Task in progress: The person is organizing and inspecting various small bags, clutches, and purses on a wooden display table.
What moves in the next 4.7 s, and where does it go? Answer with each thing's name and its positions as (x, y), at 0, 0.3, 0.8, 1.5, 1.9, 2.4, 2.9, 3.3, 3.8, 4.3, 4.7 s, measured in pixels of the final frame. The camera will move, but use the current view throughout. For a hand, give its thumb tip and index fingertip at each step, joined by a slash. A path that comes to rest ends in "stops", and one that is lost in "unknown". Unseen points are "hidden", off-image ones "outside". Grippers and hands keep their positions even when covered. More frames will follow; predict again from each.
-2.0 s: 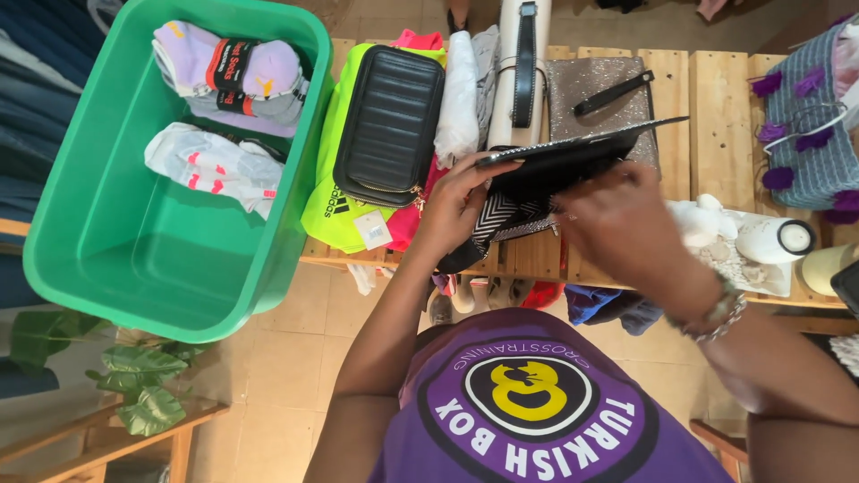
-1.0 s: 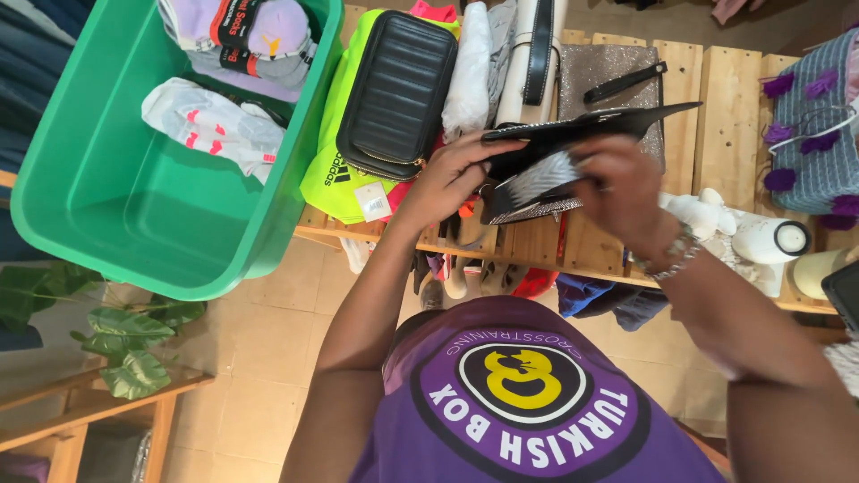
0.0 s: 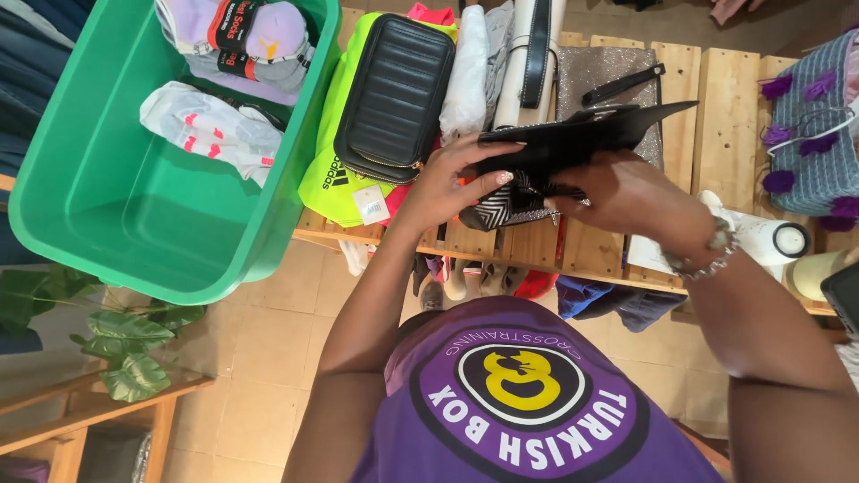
black and white patterned strap: (497, 204) (486, 206) (556, 171) (511, 202) hidden hidden hidden hidden (537, 185) hidden hidden
white stuffing roll: (467, 74) (467, 74) (467, 74) (467, 74) (467, 74) (467, 74) (467, 74) (462, 90) (675, 206) (532, 190) hidden
left hand: (509, 175)/(519, 143) (501, 167)/(519, 146) (507, 179)/(519, 143) (510, 184)/(528, 147) (505, 195)/(527, 145) (511, 192)/(528, 140) (503, 188)/(510, 161) (508, 194)/(508, 168) (497, 197)/(512, 160) stops
right hand: (554, 205)/(561, 191) (507, 214)/(502, 185) (568, 170)/(572, 149) (509, 242)/(545, 228) (495, 222)/(521, 213) (479, 222)/(509, 215) (524, 93)/(500, 79) (486, 64)/(456, 77) (626, 175)/(574, 142) (584, 174)/(563, 166) (539, 180)/(541, 185)

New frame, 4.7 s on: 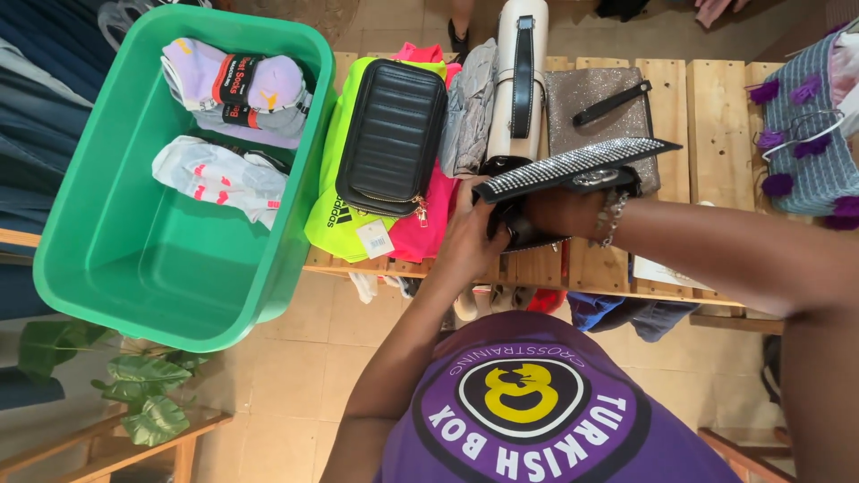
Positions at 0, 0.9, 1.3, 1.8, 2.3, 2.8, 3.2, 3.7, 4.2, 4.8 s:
black rhinestone handbag: (564, 188) (567, 189) (573, 201) (565, 198) (550, 176) (554, 188) (556, 190) (555, 194) (557, 186) (542, 188)
crumpled grey paper stuffing: (467, 110) (467, 110) (451, 129) (460, 109) (535, 224) (532, 226) (529, 221) (556, 196) (542, 210) (541, 213)
left hand: (500, 229)/(506, 190) (499, 239)/(503, 203) (501, 242)/(505, 203) (499, 237)/(502, 197) (501, 237)/(507, 179) (509, 247)/(515, 179) (509, 240)/(516, 175) (500, 236)/(508, 178) (502, 236)/(510, 181) (493, 238)/(512, 180)
right hand: (538, 199)/(540, 203) (546, 268)/(537, 260) (491, 108)/(454, 113) (497, 97)/(467, 85) (575, 224)/(556, 201) (556, 250)/(516, 203) (553, 235)/(548, 225) (576, 221)/(561, 188) (573, 225)/(568, 217) (557, 221)/(541, 182)

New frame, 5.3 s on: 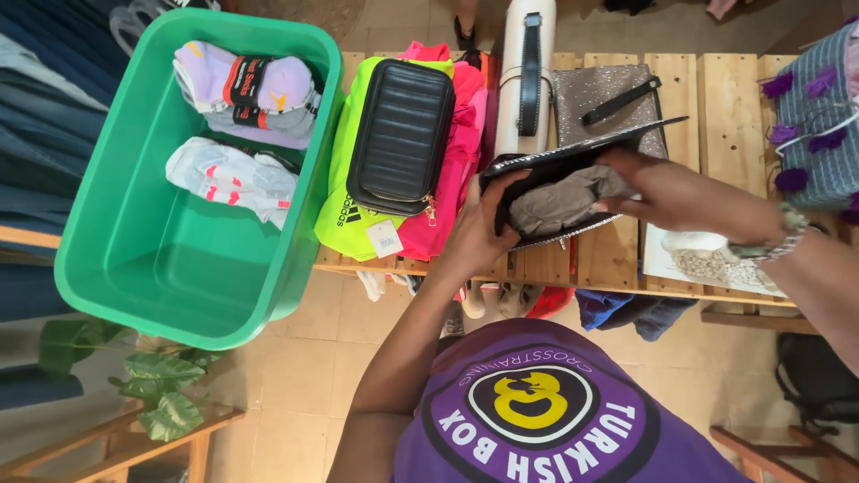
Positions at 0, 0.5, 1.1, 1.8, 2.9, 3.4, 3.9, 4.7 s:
black rhinestone handbag: (564, 181) (558, 181) (565, 178) (564, 179) (576, 186) (568, 192) (584, 189) (580, 204)
crumpled grey paper stuffing: (566, 200) (568, 190) (551, 204) (533, 213) hidden (553, 207) (551, 212) hidden
left hand: (507, 231)/(524, 172) (501, 229)/(521, 172) (508, 230)/(521, 169) (499, 218)/(522, 180) (543, 230)/(509, 181) (524, 214)/(506, 196) (526, 215)/(514, 177) (519, 248)/(492, 170)
right hand: (601, 205)/(597, 165) (602, 216)/(583, 169) (565, 242)/(551, 221) (597, 204)/(585, 189) (561, 185)/(549, 193) (611, 192)/(581, 176) (572, 209)/(565, 196) (621, 245)/(653, 138)

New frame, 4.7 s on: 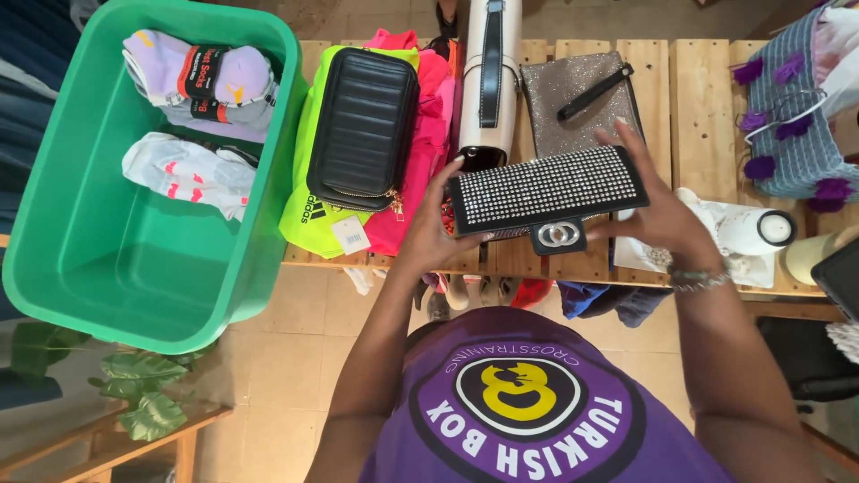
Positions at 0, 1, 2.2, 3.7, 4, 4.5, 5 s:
black rhinestone handbag: (548, 195) (533, 198) (527, 198) (525, 253) (531, 256) (538, 249) (542, 244)
left hand: (487, 241)/(458, 161) (475, 203)/(473, 160) (474, 204)/(435, 167) (486, 249)/(456, 190) (498, 223)/(511, 207) (510, 194)/(514, 194) (498, 188)/(501, 199)
right hand: (589, 236)/(619, 125) (569, 190)/(582, 147) (537, 242)/(535, 244) (539, 255)/(538, 261) (532, 281)/(538, 260) (568, 314)/(533, 252) (609, 240)/(621, 207)

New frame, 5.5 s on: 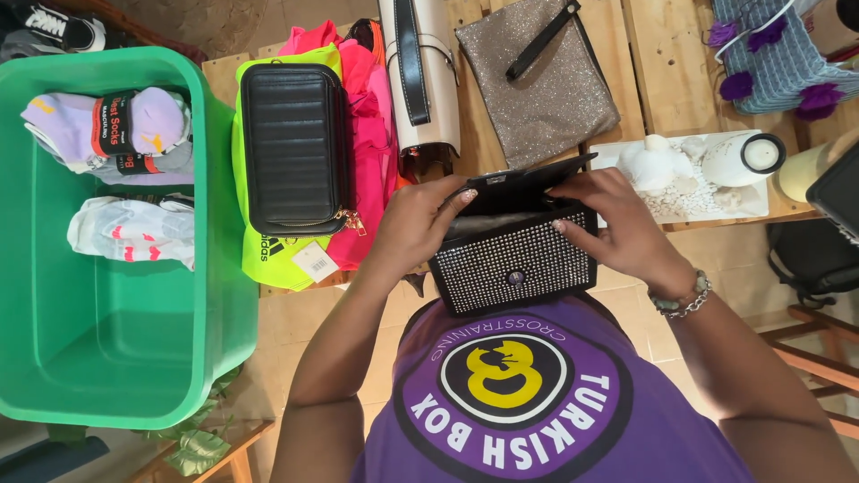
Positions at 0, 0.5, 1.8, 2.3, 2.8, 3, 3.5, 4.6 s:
left hand: (467, 194)/(477, 188) (469, 194)/(480, 187) (476, 188)/(476, 195) (479, 196)/(489, 189) (479, 211)/(489, 201) (479, 210)/(489, 202) (479, 215)/(490, 207) (463, 261)/(492, 244)
right hand: (559, 224)/(550, 194) (585, 195)/(581, 173) (595, 208)/(570, 199) (591, 204)/(584, 188) (602, 208)/(588, 195) (601, 214)/(575, 203) (608, 224)/(576, 215) (556, 241)/(560, 202)

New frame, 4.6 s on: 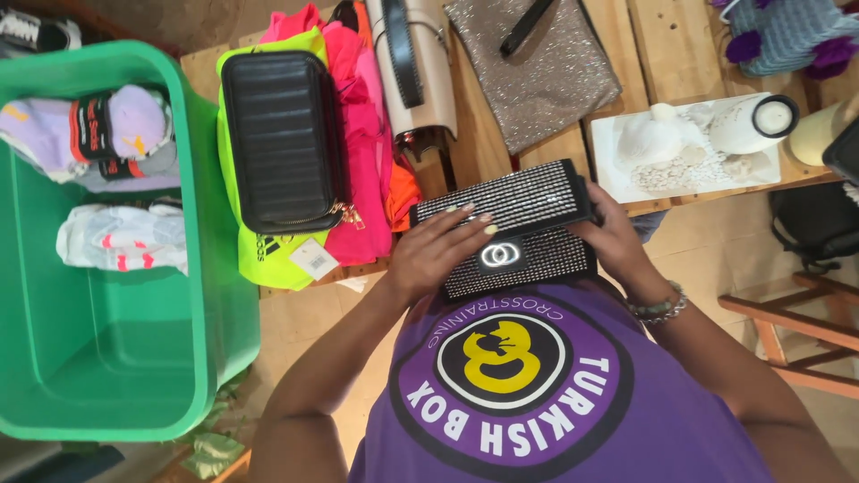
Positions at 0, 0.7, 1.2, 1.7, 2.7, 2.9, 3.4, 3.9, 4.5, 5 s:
black rhinestone handbag: (507, 228) (495, 225) (505, 217) (530, 178) (551, 209) (535, 213) (511, 254) (513, 250) (502, 245) (508, 250)
left hand: (465, 250)/(494, 231) (429, 252)/(424, 228) (454, 250)/(465, 214) (440, 226)/(391, 170) (489, 215)/(467, 179) (468, 213)/(454, 181) (467, 226)/(454, 205) (462, 249)/(439, 208) (474, 292)/(452, 248) (473, 289)/(449, 252)
right hand: (559, 224)/(562, 182) (546, 248)/(581, 190) (542, 234)/(596, 155) (612, 154)/(626, 112) (585, 178)/(582, 167) (584, 188)/(577, 172) (548, 227)/(533, 209) (535, 279)/(513, 268) (517, 279)/(497, 267) (524, 292)/(511, 285)

